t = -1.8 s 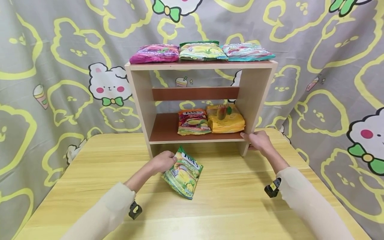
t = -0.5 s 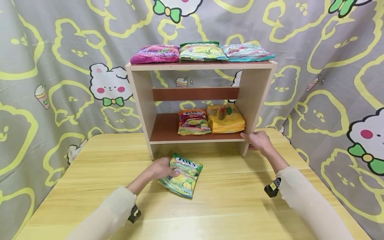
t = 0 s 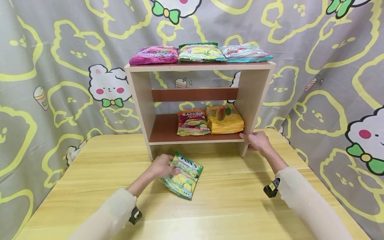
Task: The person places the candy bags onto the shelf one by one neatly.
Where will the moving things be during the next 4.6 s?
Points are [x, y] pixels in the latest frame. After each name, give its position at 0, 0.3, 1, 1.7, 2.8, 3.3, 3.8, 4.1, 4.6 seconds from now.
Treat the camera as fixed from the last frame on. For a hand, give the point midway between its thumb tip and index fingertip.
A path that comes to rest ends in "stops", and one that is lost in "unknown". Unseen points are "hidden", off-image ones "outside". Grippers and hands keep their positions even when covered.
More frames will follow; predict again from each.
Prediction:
green and yellow candy bag: [182, 176] [183, 175] [185, 174] [188, 174] [182, 131] [176, 125] stops
left hand: [175, 166] [177, 165] [180, 163] [185, 162] [176, 122] [170, 117] [167, 112] [168, 116] [165, 120]

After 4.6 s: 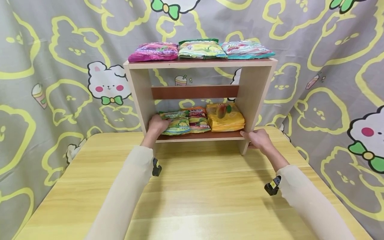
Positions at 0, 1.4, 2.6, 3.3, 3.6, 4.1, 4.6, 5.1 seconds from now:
green and yellow candy bag: [175, 123] [171, 122] [166, 122] stops
left hand: [165, 118] [187, 117] [182, 120] [184, 122] [185, 124] unknown

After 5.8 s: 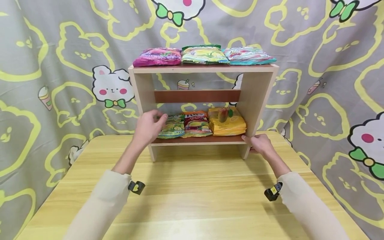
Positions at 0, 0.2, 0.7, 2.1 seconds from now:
left hand: [166, 118] [158, 129] [151, 132] [153, 143]

